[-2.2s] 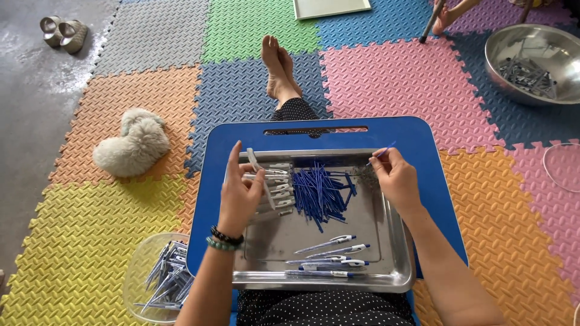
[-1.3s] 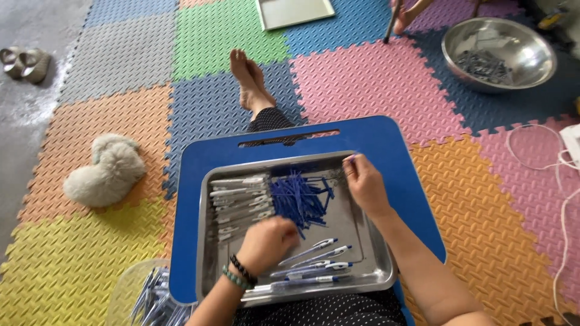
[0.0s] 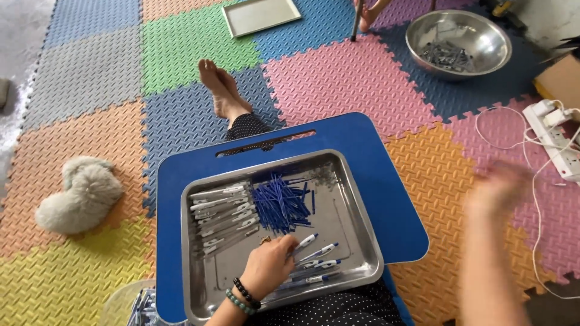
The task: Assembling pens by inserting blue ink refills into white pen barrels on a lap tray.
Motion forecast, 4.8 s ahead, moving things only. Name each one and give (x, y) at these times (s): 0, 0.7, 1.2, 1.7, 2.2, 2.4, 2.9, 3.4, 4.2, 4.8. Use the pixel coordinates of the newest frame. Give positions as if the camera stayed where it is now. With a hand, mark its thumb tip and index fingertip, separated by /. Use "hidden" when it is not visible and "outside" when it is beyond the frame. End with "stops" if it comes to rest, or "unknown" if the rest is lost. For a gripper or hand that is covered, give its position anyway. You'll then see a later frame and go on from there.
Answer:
white pen barrel: (297, 247) (269, 220) (258, 210) (266, 215) (265, 215) (261, 213) (280, 227) (284, 237) (264, 242) (264, 248)
blue ink refill: hidden (354, 149) (289, 194) (288, 203) (283, 214) (278, 189) hidden hidden hidden hidden
blue ink refill: hidden hidden hidden hidden hidden hidden hidden (304, 185) (277, 212) (281, 202)
left hand: (289, 257)/(296, 247) (269, 221)/(269, 204) (265, 218)/(260, 201) (272, 220)/(263, 205) (272, 221)/(263, 207) (268, 219)/(263, 205) (284, 235)/(285, 215) (286, 243)/(284, 208) (263, 227)/(271, 224) (264, 232)/(270, 228)
right hand: (505, 177)/(502, 168) (336, 164)/(337, 158) (269, 209)/(274, 204) (267, 214)/(270, 210) (269, 215)/(266, 204) (281, 209)/(279, 180) (279, 198)/(282, 204) (304, 171)/(298, 172) (274, 206)/(277, 217) (283, 196)/(279, 202)

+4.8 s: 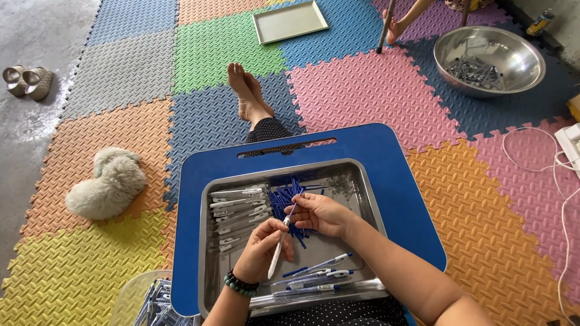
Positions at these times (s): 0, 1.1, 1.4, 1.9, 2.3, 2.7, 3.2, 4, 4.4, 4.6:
white pen barrel: (278, 248) (236, 226) stops
white pen barrel: (323, 264) (323, 264) (323, 264) (323, 264) (323, 264) (327, 256) (314, 251) (292, 222) stops
blue ink refill: (295, 204) (350, 164) (351, 163) (348, 165) (346, 165) (345, 166) (344, 165) (309, 190) (305, 194) (304, 195)
left hand: (278, 232)/(284, 229) (246, 222)/(234, 212) (302, 284)/(301, 273) (296, 282)/(300, 272) (301, 282)/(302, 274) (328, 275)/(330, 274) (319, 244)/(326, 226) (290, 219)/(289, 200) stops
right hand: (298, 198)/(294, 203) (347, 166)/(350, 168) (347, 167)/(349, 166) (344, 169)/(343, 162) (342, 170)/(343, 165) (342, 172)/(343, 168) (340, 173)/(342, 168) (294, 203)/(296, 197) (289, 210)/(290, 203) (289, 212)/(290, 206)

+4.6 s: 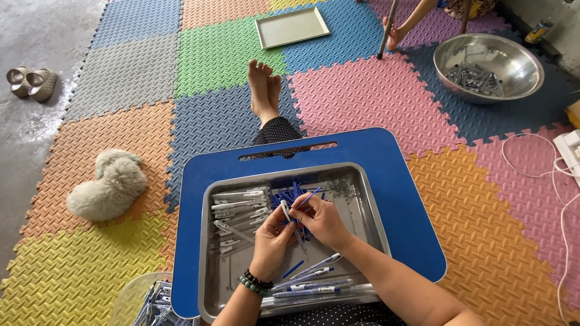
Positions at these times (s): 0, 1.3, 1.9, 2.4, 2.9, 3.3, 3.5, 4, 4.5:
white pen barrel: (292, 224) (292, 223) (292, 222) (291, 222) (291, 222) (290, 221) (288, 222) (302, 235) (307, 242)
blue ink refill: (307, 198) (311, 201) (315, 206) (315, 210) (314, 212) (307, 224) (314, 206) hidden hidden
left hand: (293, 226)/(287, 205) (292, 226)/(288, 208) (292, 223)/(284, 205) (292, 222)/(283, 205) (292, 222)/(283, 205) (291, 224)/(280, 206) (288, 222)/(279, 204) (304, 236)/(300, 213) (308, 247)/(312, 226)
right hand: (292, 215)/(292, 209) (294, 215)/(296, 209) (291, 216)/(295, 212) (291, 216)/(295, 214) (290, 218)/(295, 215) (289, 222)/(292, 220) (294, 212)/(296, 203) (297, 201)/(302, 211) (319, 182)/(310, 187)

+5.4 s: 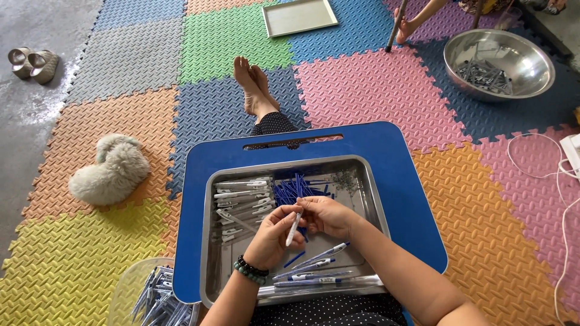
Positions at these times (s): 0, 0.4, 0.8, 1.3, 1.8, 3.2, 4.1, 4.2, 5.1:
white pen barrel: (294, 228) (289, 236) (281, 235) (285, 234) (247, 222) hidden hidden hidden hidden
white pen barrel: (323, 254) (323, 254) (323, 254) (323, 254) (323, 254) (323, 254) (295, 217) stops
blue ink refill: (301, 198) (301, 199) (310, 193) (312, 187) (354, 161) (351, 161) (333, 181) (327, 185) (318, 198)
left hand: (291, 215)/(299, 209) (288, 220)/(295, 209) (285, 217)/(293, 210) (288, 216)/(297, 210) (239, 213)/(247, 204) (285, 240)/(277, 233) (298, 215)/(293, 199) (291, 210)/(290, 197) (291, 211)/(293, 196)
right hand: (300, 199)/(298, 210) (306, 192)/(294, 199) (317, 182)/(310, 188) (306, 196)/(306, 193) (344, 165)/(346, 163) (343, 169)/(345, 167) (309, 185)/(315, 184) (305, 192)/(310, 190) (296, 207)/(299, 203)

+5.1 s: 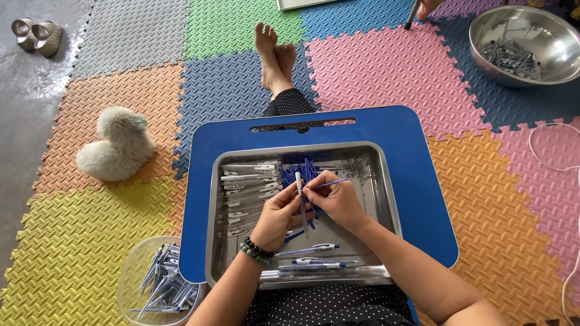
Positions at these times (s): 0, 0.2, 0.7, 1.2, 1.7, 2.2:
white pen barrel: (302, 202) (302, 202) (297, 198) (309, 207) (305, 212) (298, 217)
blue ink refill: (327, 184) (324, 188) (314, 171) hidden hidden hidden
left hand: (298, 197)/(300, 181) (299, 197)/(300, 181) (294, 194)/(296, 178) (307, 208)/(314, 193) (301, 204)/(306, 183) (298, 204)/(307, 188)
right hand: (304, 193)/(308, 189) (304, 194)/(308, 191) (316, 193)/(314, 166) (318, 167)/(316, 176) (324, 167)/(321, 170) (333, 160)/(328, 165)

